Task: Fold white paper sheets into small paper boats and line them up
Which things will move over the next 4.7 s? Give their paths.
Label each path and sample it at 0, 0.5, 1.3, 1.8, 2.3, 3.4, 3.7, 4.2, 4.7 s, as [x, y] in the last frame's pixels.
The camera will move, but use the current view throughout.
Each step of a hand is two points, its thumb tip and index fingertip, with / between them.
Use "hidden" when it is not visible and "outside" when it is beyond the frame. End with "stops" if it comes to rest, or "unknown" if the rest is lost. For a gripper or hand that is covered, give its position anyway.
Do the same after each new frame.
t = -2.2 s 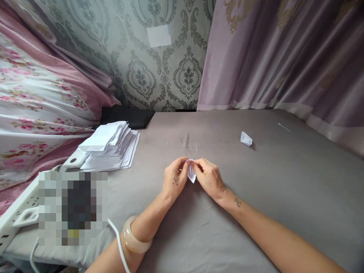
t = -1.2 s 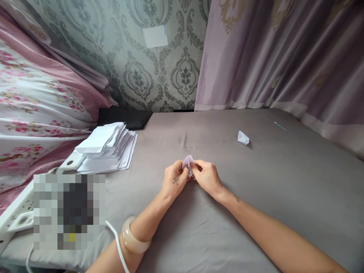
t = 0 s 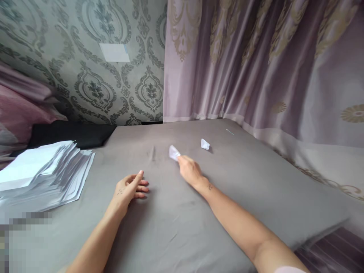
small white paper boat: [175, 154] [195, 146] stops
white paper sheet: [30, 165] [30, 165] [30, 165] [30, 165] [21, 161] outside [105, 150] [145, 179] [165, 170]
left hand: [146, 173]/[144, 177] [146, 176]/[143, 177] [129, 171]/[127, 172] unknown
right hand: [182, 163]/[177, 165] [201, 152]/[197, 150] [158, 201]/[156, 199] [160, 197]/[158, 201] [156, 197]/[155, 199] [156, 197]/[154, 200] [162, 182]/[160, 180] [174, 173]/[166, 165] [166, 185]/[160, 179]

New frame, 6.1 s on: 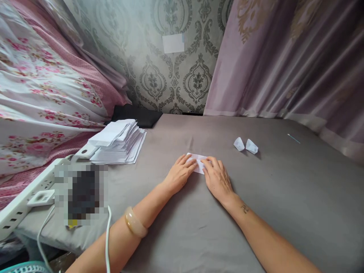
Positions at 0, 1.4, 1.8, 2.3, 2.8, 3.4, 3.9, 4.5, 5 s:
left hand: [187, 170]/[197, 165] [187, 172]/[195, 169] [188, 170]/[194, 171] [189, 169]/[189, 170] [190, 167]/[187, 170] [188, 167]/[189, 166] [188, 170]/[188, 167] [184, 172]/[188, 167] [184, 170]/[186, 170]
right hand: [207, 169]/[202, 162] [203, 176]/[198, 178] [203, 178]/[196, 167] [205, 171]/[203, 171] [204, 167]/[206, 171] [204, 175]/[194, 169] [217, 178]/[205, 175] [201, 172]/[195, 170] [201, 167]/[200, 171]

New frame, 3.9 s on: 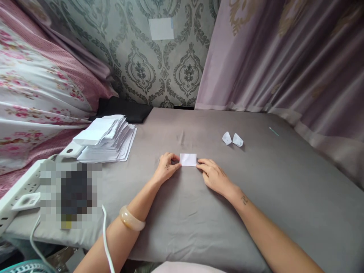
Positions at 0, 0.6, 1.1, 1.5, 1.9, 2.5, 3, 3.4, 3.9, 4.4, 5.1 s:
white paper sheet: [188, 160] [183, 157] stops
left hand: [180, 164]/[180, 161] [176, 166]/[180, 162] [176, 165]/[178, 165] [178, 162]/[177, 165] [177, 162]/[175, 149] [171, 165]/[177, 154] [178, 169]/[182, 163] [172, 164]/[180, 161] [177, 157]/[178, 158] [177, 156]/[177, 156] [181, 160]/[182, 163]
right hand: [206, 170]/[195, 168] [191, 166]/[186, 164] [192, 162]/[191, 165] [192, 161]/[193, 165] [193, 163]/[189, 163] [180, 174]/[182, 162] [187, 166]/[184, 156] [188, 166]/[182, 158] [190, 166]/[182, 162] [192, 170]/[181, 163] [185, 158]/[184, 159]

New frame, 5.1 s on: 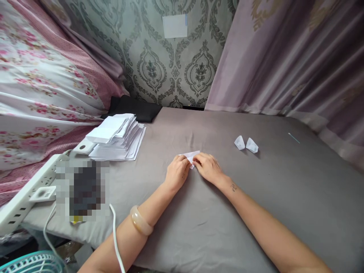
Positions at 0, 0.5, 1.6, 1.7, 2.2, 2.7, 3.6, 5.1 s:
white paper sheet: [191, 159] [190, 159] [191, 160] [192, 162] [192, 158] [190, 160] [192, 160] [189, 142]
left hand: [190, 164]/[191, 167] [186, 162]/[184, 155] [184, 162]/[185, 155] [185, 162]/[186, 160] [185, 161]/[186, 162] [181, 161]/[180, 164] [190, 163]/[189, 164] [186, 130]/[187, 130]
right hand: [195, 162]/[193, 162] [196, 159]/[194, 153] [198, 159]/[196, 154] [199, 159]/[195, 155] [202, 159]/[198, 163] [200, 159]/[201, 164] [200, 167]/[193, 162] [191, 133]/[190, 129]

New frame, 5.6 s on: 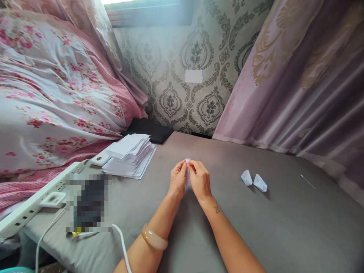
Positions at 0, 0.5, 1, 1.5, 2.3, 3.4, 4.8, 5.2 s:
white paper sheet: [188, 171] [188, 172] [190, 173] [190, 176] [187, 176] [187, 179] [201, 175] [194, 164]
left hand: [189, 163]/[189, 161] [189, 162]/[190, 160] [192, 163]/[194, 161] [191, 162]/[193, 161] [187, 162]/[186, 164] [190, 164]/[189, 168] [200, 175]/[202, 172] [191, 165]/[192, 163]
right hand: [190, 166]/[186, 164] [191, 165]/[185, 161] [193, 162]/[190, 162] [193, 163]/[192, 166] [190, 164]/[186, 161] [189, 166]/[189, 169] [199, 167]/[201, 170] [197, 165]/[197, 169]

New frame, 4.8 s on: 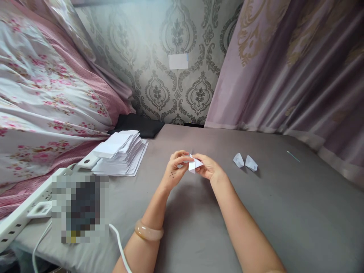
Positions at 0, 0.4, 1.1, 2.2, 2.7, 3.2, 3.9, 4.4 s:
white paper sheet: [195, 164] [186, 154] [180, 155] [186, 158] [185, 164] [181, 165] [180, 166] [177, 168]
left hand: [192, 163]/[194, 160] [182, 155]/[184, 153] [179, 153]/[182, 153] [186, 156]/[188, 153] [184, 155]/[186, 153] [179, 153]/[181, 153] [179, 154]/[178, 155] [178, 154]/[179, 156]
right hand: [192, 156]/[194, 159] [189, 154]/[190, 158] [185, 156]/[179, 149] [187, 152]/[185, 154] [186, 153]/[185, 157] [181, 157]/[183, 153] [180, 157]/[177, 154] [185, 161]/[175, 158]

